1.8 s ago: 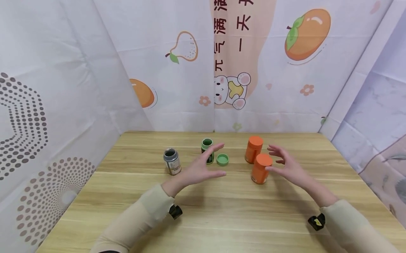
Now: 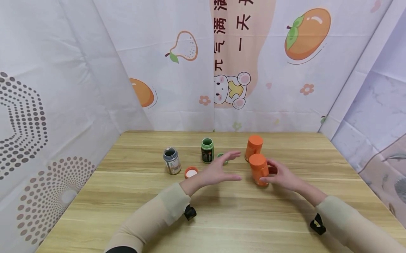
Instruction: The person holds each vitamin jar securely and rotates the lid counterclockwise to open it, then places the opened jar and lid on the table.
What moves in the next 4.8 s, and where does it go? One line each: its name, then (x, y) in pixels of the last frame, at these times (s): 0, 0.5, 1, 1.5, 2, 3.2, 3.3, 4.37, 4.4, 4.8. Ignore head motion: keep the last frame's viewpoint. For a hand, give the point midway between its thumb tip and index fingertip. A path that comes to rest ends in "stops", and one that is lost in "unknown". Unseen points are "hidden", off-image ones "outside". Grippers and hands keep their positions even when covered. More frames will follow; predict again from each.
orange vitamin jar: (260, 174) (262, 168) (263, 164) (266, 163) (266, 162) (261, 161) (261, 161) (259, 160) stops
orange jar lid: (258, 160) (255, 156) (253, 153) (253, 153) (252, 155) (245, 154) (245, 154) (243, 153) (242, 153) (246, 151)
left hand: (241, 165) (243, 160) (247, 154) (255, 153) (254, 155) (248, 155) (248, 155) (245, 153) stops
right hand: (260, 172) (260, 168) (260, 165) (262, 164) (262, 165) (257, 162) (257, 162) (255, 161) (255, 161) (258, 159)

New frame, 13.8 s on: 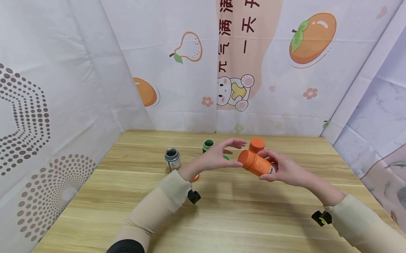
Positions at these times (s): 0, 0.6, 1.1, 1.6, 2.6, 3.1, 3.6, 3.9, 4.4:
left hand: (244, 155) (247, 161) (248, 161) (248, 156) (250, 159) (250, 163) (249, 163) stops

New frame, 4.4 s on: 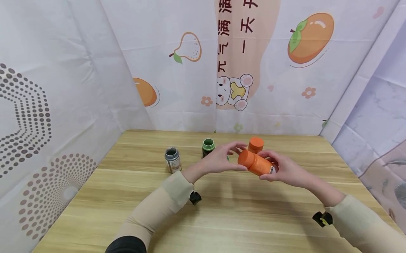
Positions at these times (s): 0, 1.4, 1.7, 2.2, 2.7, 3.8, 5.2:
orange vitamin jar: (261, 166) (260, 165) (261, 164) (264, 162) (271, 158) (282, 159) (279, 167)
orange jar lid: (246, 159) (244, 156) (242, 155) (239, 154) (240, 156) (247, 162) (253, 169)
left hand: (248, 159) (245, 158) (243, 156) (241, 156) (242, 157) (249, 164) (255, 172)
right hand: (258, 169) (258, 168) (259, 169) (263, 165) (271, 161) (282, 160) (281, 168)

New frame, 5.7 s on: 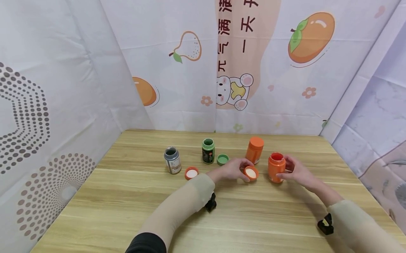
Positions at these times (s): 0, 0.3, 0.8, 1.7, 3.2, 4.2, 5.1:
left hand: (252, 175) (252, 176) (251, 178) (251, 178) (248, 147) (253, 147) (256, 149)
right hand: (278, 169) (277, 170) (277, 171) (277, 171) (288, 146) (277, 139) (282, 137)

